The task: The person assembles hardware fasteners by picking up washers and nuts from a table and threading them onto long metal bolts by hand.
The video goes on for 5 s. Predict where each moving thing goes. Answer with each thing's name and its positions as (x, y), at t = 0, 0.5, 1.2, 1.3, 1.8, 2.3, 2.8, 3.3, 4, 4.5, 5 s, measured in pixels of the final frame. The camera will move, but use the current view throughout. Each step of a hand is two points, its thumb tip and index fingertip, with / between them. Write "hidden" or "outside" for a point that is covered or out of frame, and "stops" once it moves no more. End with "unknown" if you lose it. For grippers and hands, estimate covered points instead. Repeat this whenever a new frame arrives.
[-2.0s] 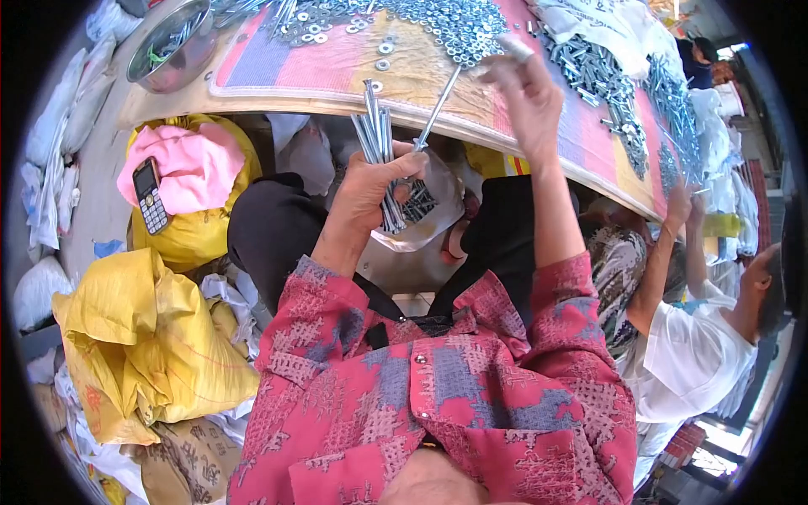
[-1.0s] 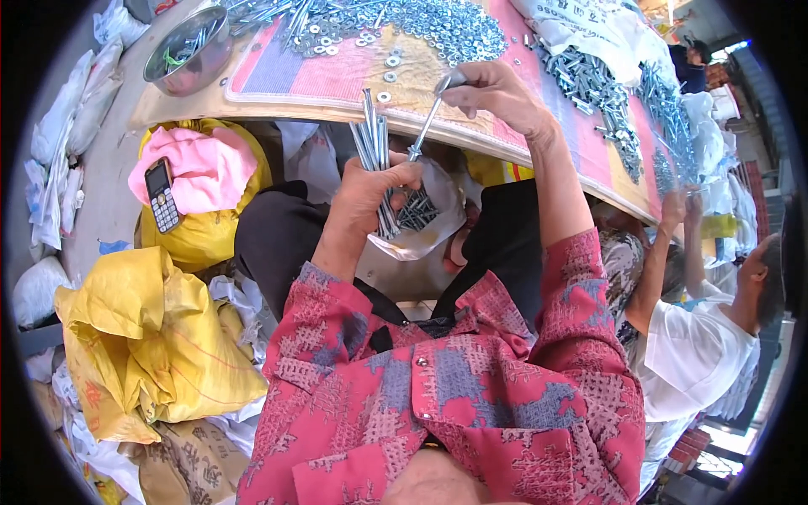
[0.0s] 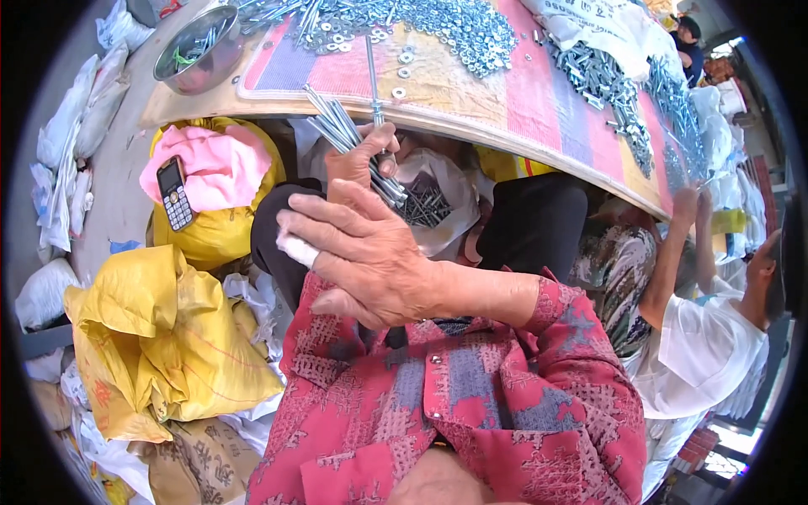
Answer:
bundle of long metal bolts: (356, 148) (370, 145) (398, 154) (389, 156) (408, 160) (409, 170) (423, 178) (420, 177) (422, 176) (396, 170) (381, 154)
long metal bolt: (374, 82) (397, 81) (464, 140) (450, 189) hidden hidden hidden hidden hidden hidden hidden
long metal bolt: hidden hidden hidden hidden hidden (454, 119) (473, 143) (467, 140) (477, 137) (434, 120) (413, 101)
short metal sleeve: hidden hidden hidden hidden hidden hidden hidden (559, 100) (519, 104) (423, 164) (408, 152)
left hand: (391, 138)/(383, 130) (401, 134)/(398, 128) (436, 162)/(437, 156) (421, 161)/(423, 158) (446, 163)/(449, 157) (444, 168)/(446, 170) (454, 182)/(452, 184) (451, 177)/(452, 181) (453, 173)/(452, 181) (413, 142)/(428, 143) (411, 132)/(422, 129)
right hand: (386, 173)/(390, 157) (397, 148)/(406, 122) (445, 153)/(449, 148) (446, 159)/(471, 139) (548, 38)/(519, 47) (469, 121)/(467, 109) (593, 104)/(597, 102) (566, 98)/(555, 94) (536, 96)/(523, 97) (422, 137)/(413, 140) (409, 55)/(412, 49)

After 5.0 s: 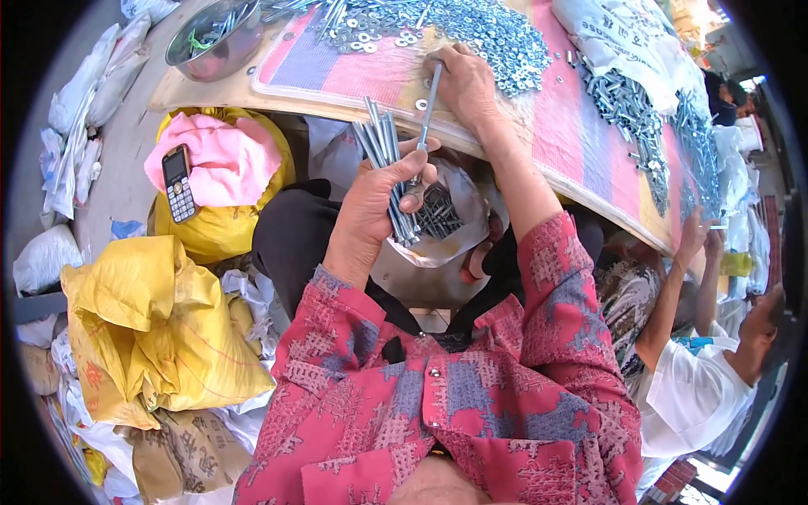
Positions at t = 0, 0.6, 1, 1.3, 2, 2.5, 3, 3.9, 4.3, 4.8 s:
bundle of long metal bolts: (389, 170) (392, 171) (366, 160) (373, 162) (420, 185) (412, 179) (416, 183) (386, 168) (385, 167) (384, 174)
long metal bolt: (428, 116) (436, 113) (388, 97) (401, 102) (469, 135) (465, 130) (474, 137) (417, 97) (420, 98) (426, 97)
left hand: (423, 151)/(435, 146) (428, 160)/(432, 151) (393, 134)/(397, 135) (404, 139)/(404, 140) (454, 178)/(456, 176) (449, 174)/(443, 170) (454, 180)/(449, 176) (420, 151)/(421, 148) (422, 156)/(420, 143) (407, 152)/(409, 149)
right hand: (428, 63)/(432, 56) (453, 73)/(449, 85) (418, 99)/(406, 94) (413, 32)/(420, 25) (490, 92)/(490, 105) (533, 84)/(538, 78) (503, 96)/(498, 97) (433, 156)/(442, 126) (431, 161)/(437, 137) (402, 214)/(407, 191)

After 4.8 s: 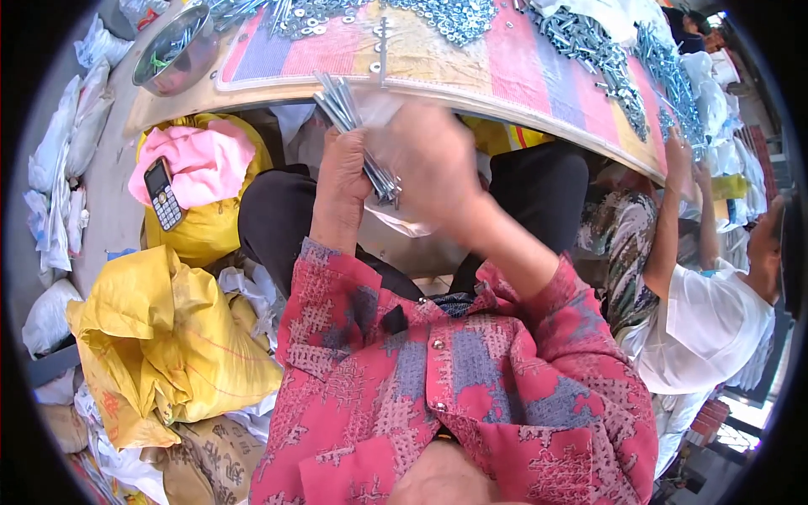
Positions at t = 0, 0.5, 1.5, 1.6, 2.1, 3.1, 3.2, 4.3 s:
bundle of long metal bolts: (357, 139) (369, 132) (403, 152) (402, 154) (400, 151) (398, 149) (398, 149) (367, 136)
long metal bolt: (384, 61) (436, 155) hidden hidden hidden hidden hidden hidden
long metal bolt: hidden hidden (455, 106) (455, 109) (453, 104) (448, 103) (447, 102) (397, 75)
short metal sleeve: hidden hidden hidden hidden (516, 48) (476, 62) (468, 69) (394, 121)
left hand: (376, 114)/(377, 112) (406, 129)/(405, 127) (430, 142)/(428, 149) (433, 146)/(433, 153) (434, 140)/(437, 147) (433, 138)/(434, 145) (433, 138)/(434, 144) (399, 113)/(405, 110)
right hand: (376, 165)/(377, 141) (437, 121)/(448, 114) (574, 58)/(574, 69) (574, 55)/(577, 65) (528, 47)/(519, 50) (487, 51)/(475, 57) (476, 54)/(467, 61) (410, 28)/(410, 40)

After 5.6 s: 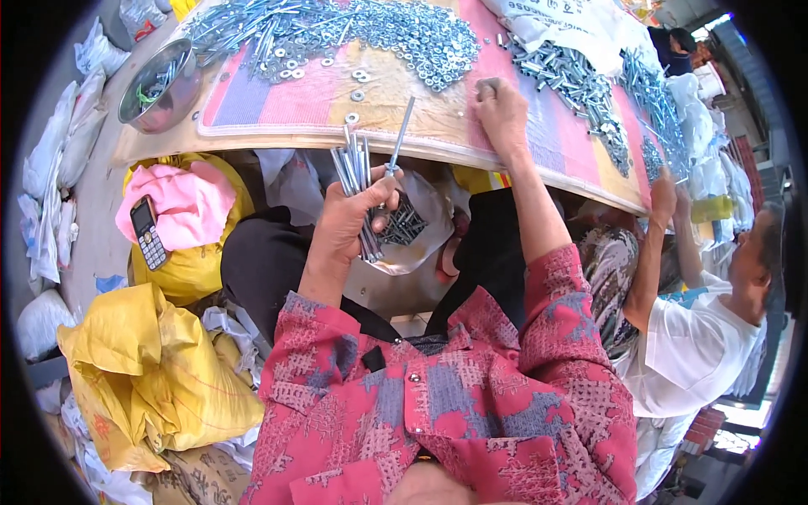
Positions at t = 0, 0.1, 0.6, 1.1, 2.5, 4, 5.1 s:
bundle of long metal bolts: (357, 194) (353, 195) (356, 194) (366, 194) (382, 164) (362, 190) (314, 166)
long metal bolt: (400, 136) (396, 135) (396, 134) (409, 136) (427, 98) (401, 127) (343, 117)
left hand: (389, 180)/(395, 173) (387, 180)/(393, 173) (387, 179)/(393, 173) (398, 183)/(401, 181) (411, 145)/(419, 148) (394, 179)/(393, 176) (356, 168)/(352, 164)
right hand: (486, 84)/(486, 84) (506, 75)/(500, 76) (474, 57)/(478, 62) (432, 91)/(421, 98) (526, 82)/(529, 77) (437, 100)/(442, 92) (328, 254)/(318, 237)

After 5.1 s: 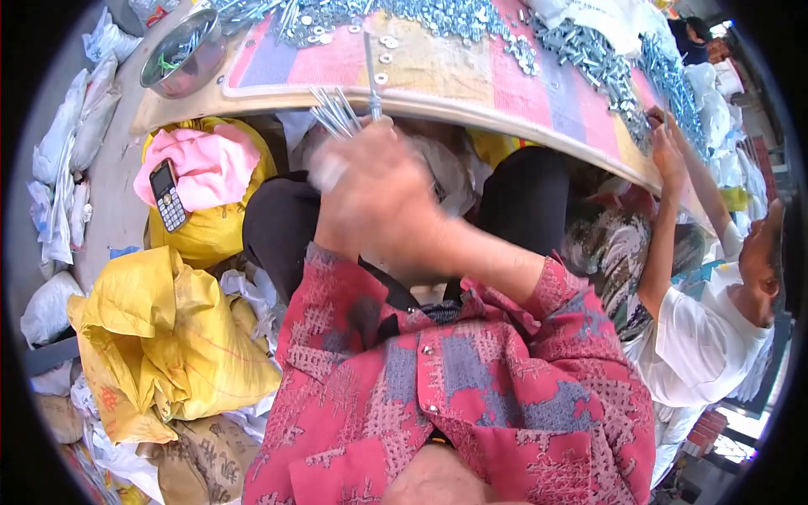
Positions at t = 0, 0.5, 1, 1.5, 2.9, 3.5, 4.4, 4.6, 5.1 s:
bundle of long metal bolts: (341, 122) (369, 156) (404, 171) (419, 175) (368, 162) (357, 149) (348, 143) (361, 146) (408, 161)
long metal bolt: (371, 76) (416, 94) hidden hidden hidden hidden hidden hidden hidden
long metal bolt: hidden hidden hidden (468, 137) (389, 101) (384, 87) (371, 77) (392, 82) (447, 109)
left hand: (383, 124)/(380, 121) (407, 145)/(410, 142) (433, 169)/(436, 172) (445, 170)/(446, 181) (378, 125)/(394, 126) (389, 122)/(397, 120) (371, 118)/(378, 119) (391, 122)/(394, 124) (435, 148)/(435, 148)
right hand: (354, 206)/(346, 188) (402, 127)/(397, 131) (432, 137)/(427, 145) (529, 71)/(530, 84) (386, 129)/(382, 134) (398, 29)/(407, 38) (385, 14)/(395, 11) (402, 29)/(409, 38) (460, 65)/(456, 77)

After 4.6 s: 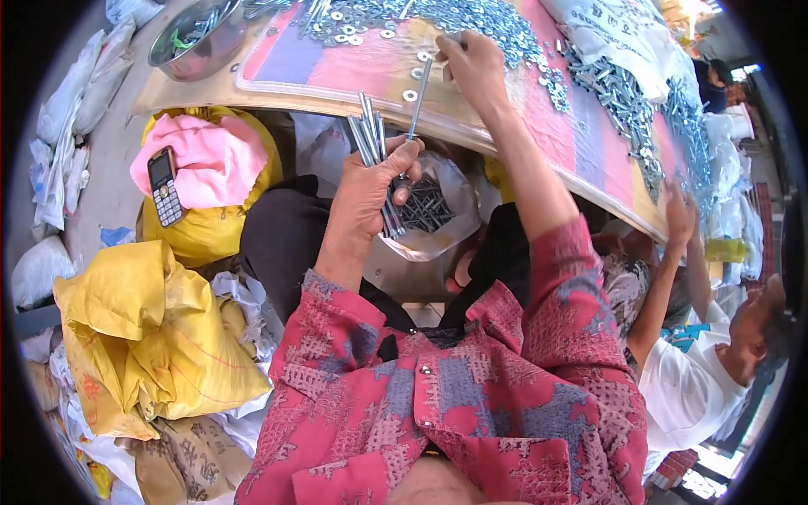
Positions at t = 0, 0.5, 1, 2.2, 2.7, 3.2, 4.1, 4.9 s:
bundle of long metal bolts: (376, 165) (424, 188) (418, 184) (386, 169) (355, 144) (370, 170) (423, 189) (424, 198)
long metal bolt: (419, 101) (472, 139) (471, 135) (421, 100) (394, 96) (400, 96) hidden hidden
long metal bolt: hidden hidden hidden hidden hidden hidden (442, 155) (478, 158)
left hand: (413, 145)/(414, 146) (454, 179)/(453, 177) (455, 178)/(451, 176) (424, 152)/(422, 154) (396, 159)/(395, 144) (406, 150)/(406, 150) (453, 190)/(453, 193) (454, 194)/(451, 200)
right hand: (435, 42)/(440, 52) (495, 94)/(487, 105) (557, 101)/(567, 102) (441, 153)/(438, 130) (361, 238)/(355, 210) (399, 181)/(395, 168) (449, 165)/(456, 173) (583, 84)/(590, 89)

